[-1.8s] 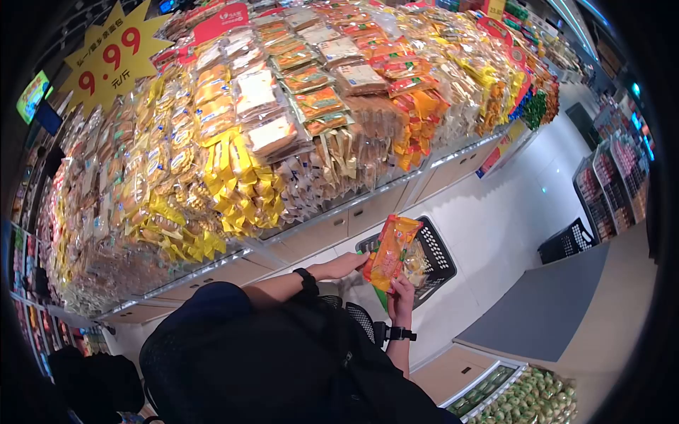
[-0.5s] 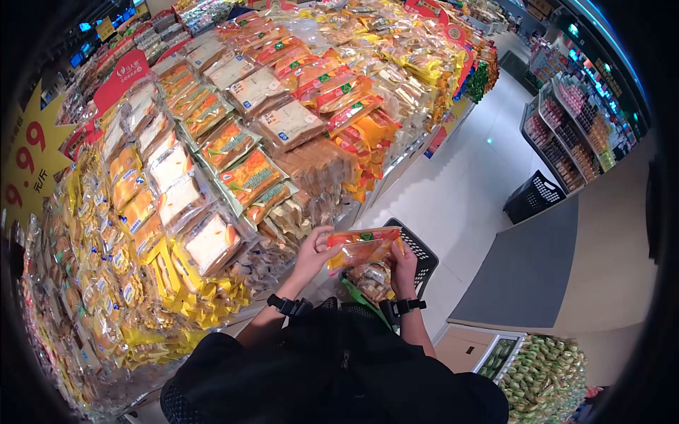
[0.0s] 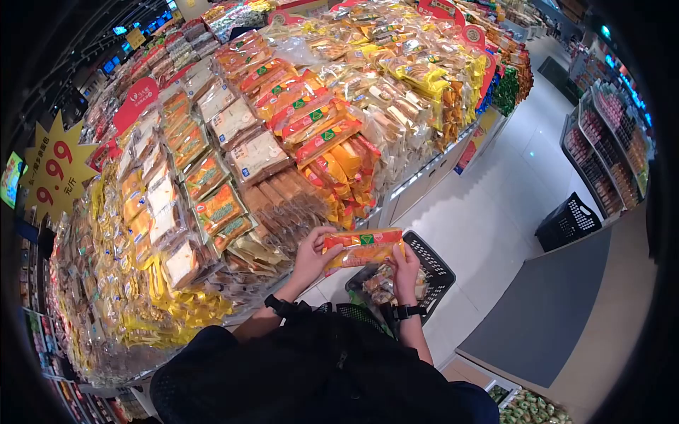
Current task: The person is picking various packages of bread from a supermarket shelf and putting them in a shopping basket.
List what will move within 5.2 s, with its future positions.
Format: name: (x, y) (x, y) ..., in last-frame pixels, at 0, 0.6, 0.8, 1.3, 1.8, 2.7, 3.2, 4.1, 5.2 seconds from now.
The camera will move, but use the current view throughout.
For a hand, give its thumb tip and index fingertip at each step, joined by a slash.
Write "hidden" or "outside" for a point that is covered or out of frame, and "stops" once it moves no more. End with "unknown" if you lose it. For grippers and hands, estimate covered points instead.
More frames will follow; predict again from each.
orange-red bread package: (363, 248) (326, 140) (293, 94) (299, 95) (299, 106) stops
black shopping basket with green handle: (408, 278) (408, 278) (408, 278) (408, 278) (408, 278) (407, 277) (383, 299) (338, 325) (333, 319)
left hand: (340, 245)/(335, 229) (298, 157)/(282, 134) (268, 111)/(253, 94) (298, 116)/(283, 102) (365, 209)/(360, 191) (338, 328)/(347, 313) (316, 347)/(328, 337) (266, 378)/(271, 372) (279, 358)/(283, 355)
right hand: (397, 244)/(394, 236) (372, 118)/(370, 129) (329, 75)/(330, 79) (331, 90)/(326, 80) (427, 204)/(431, 195) (371, 321)/(376, 323) (327, 348)/(337, 345) (281, 376)/(288, 375) (329, 310)/(330, 309)

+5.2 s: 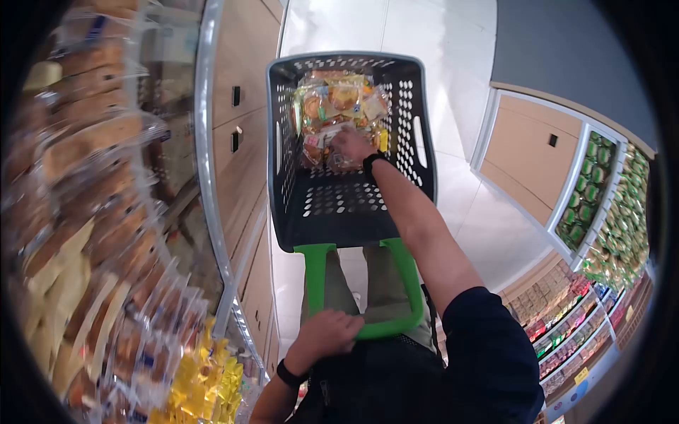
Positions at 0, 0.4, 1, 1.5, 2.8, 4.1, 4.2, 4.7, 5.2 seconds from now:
black shopping basket with green handle: (348, 148) (345, 145) (341, 162) (345, 183) (432, 179) (383, 153) stops
round bun in clear wrapper with green label: (314, 105) (314, 105) (314, 105) hidden (299, 129) (324, 192) (308, 212) (245, 290) (172, 379)
left hand: (351, 333)/(352, 324) (345, 323)/(347, 319) (344, 325)/(348, 319) (347, 330)/(350, 322) outside outside outside outside outside
right hand: (334, 146)/(334, 141) (334, 128)/(326, 116) (329, 137)/(327, 119) (345, 149)/(351, 148) outside outside outside outside outside

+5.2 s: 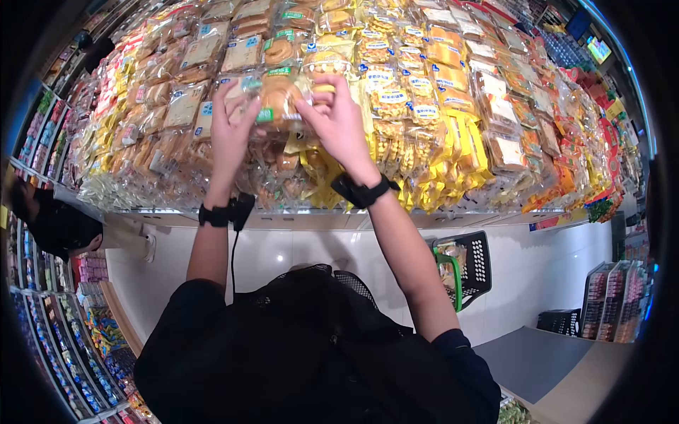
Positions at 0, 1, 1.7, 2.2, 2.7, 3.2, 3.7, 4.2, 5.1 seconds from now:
black shopping basket with green handle: (463, 269) (463, 269) (463, 269) (461, 266) (474, 265) (483, 254) (481, 255) (465, 269) (401, 286)
round bun in clear wrapper with green label: (276, 99) (257, 96) hidden hidden hidden hidden hidden hidden hidden
left hand: (255, 99)/(238, 79) (252, 86)/(248, 76) (306, 100)/(303, 88) (476, 284)/(476, 278) (470, 280)/(481, 271) (485, 262)/(482, 258) (481, 264)/(479, 259) (456, 282)/(466, 273) (354, 320)/(374, 307)
right hand: (300, 99)/(313, 83) (262, 83)/(276, 83) (463, 165)/(465, 160) (474, 285)/(463, 289) (488, 275)/(479, 280) (494, 262)/(484, 269) (492, 263)/(484, 271) (470, 284)/(463, 286) (382, 320)/(378, 322)

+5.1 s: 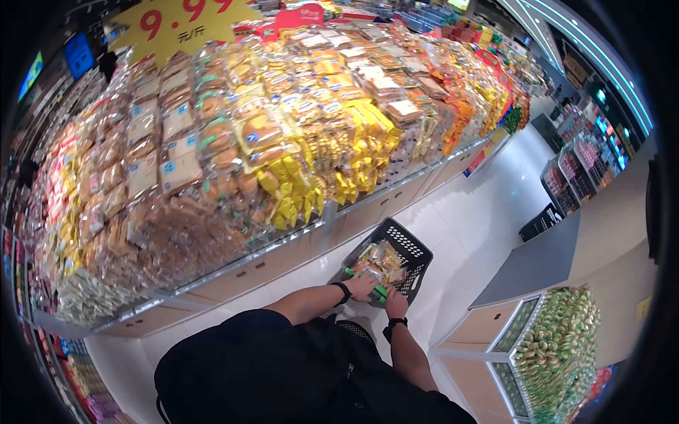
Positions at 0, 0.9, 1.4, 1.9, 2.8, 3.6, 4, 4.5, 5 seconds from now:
black shopping basket with green handle: (388, 262) (336, 331) (315, 345) (299, 345) (312, 331) (322, 318) (328, 319) (350, 315) (350, 315)
bread in clear wrapper with pink label: hidden hidden hidden hidden (292, 320) (301, 309) (322, 294) (330, 301) (268, 335)
left hand: (369, 298)/(378, 278) (293, 379)/(303, 365) (262, 388)/(269, 377) (242, 386)/(244, 382) (252, 369)/(264, 366) (275, 345)/(278, 346) (281, 346)/(293, 339) (300, 326)/(300, 301) (250, 338)/(247, 324)
right hand: (391, 284)/(389, 291) (321, 373)/(323, 374) (286, 388)/(290, 392) (266, 390)/(269, 392) (305, 333)/(303, 337) (294, 309)/(296, 316) (316, 299)/(318, 300) (313, 312)/(318, 301) (278, 350)/(282, 331)

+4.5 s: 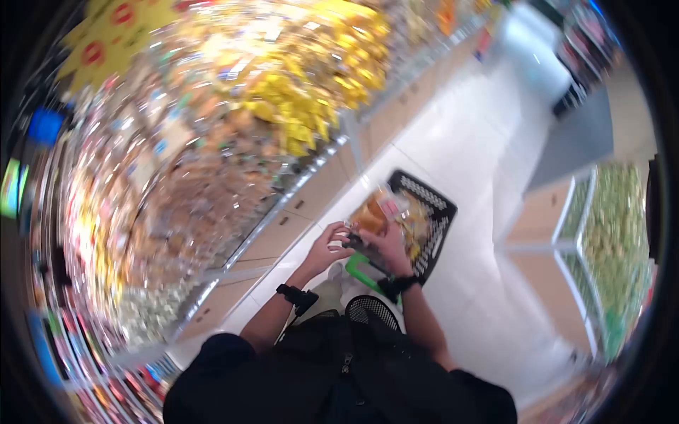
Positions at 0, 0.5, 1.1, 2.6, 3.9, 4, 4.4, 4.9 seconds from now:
bread in clear wrapper with pink label: (376, 212) (315, 269) (215, 290) (102, 271) (110, 277) (109, 276) (109, 273) (112, 270)
left hand: (350, 250)/(345, 222) (295, 280)/(288, 265) (195, 295)/(192, 280) (96, 288)/(87, 284) (108, 285)/(101, 279) (108, 283)/(101, 277) (110, 278)/(105, 274) (215, 292)/(210, 289)
right hand: (360, 230)/(364, 216) (331, 285)/(331, 262) (225, 290)/(227, 275) (106, 270)/(108, 254) (136, 286)/(127, 277) (160, 283)/(155, 273) (297, 284)/(304, 281) (372, 282)/(373, 288)

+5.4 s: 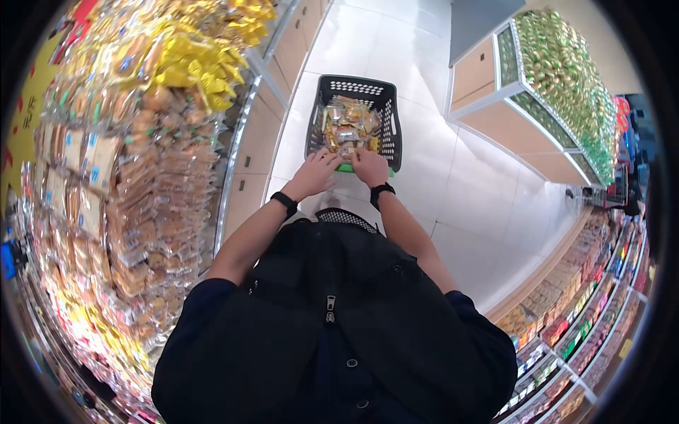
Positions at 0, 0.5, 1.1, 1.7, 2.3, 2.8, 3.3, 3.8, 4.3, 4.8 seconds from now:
black shopping basket with green handle: (354, 123) (362, 60) (364, 4) outside outside (362, 4) (361, 15) outside outside outside
long bread in orange and brown wrapper: hidden hidden hidden hidden hidden (343, 27) (340, 39) (352, 7) outside outside
left hand: (335, 178)/(341, 157) (354, 116)/(349, 114) (363, 45)/(361, 47) (368, 9)/(364, 10) outside outside outside outside outside outside
right hand: (355, 151)/(357, 155) (363, 95)/(366, 102) (368, 30)/(371, 37) outside/(379, 6) outside/(375, 3) (348, 30)/(348, 34) (340, 44)/(343, 48) (354, 9)/(354, 12) outside outside

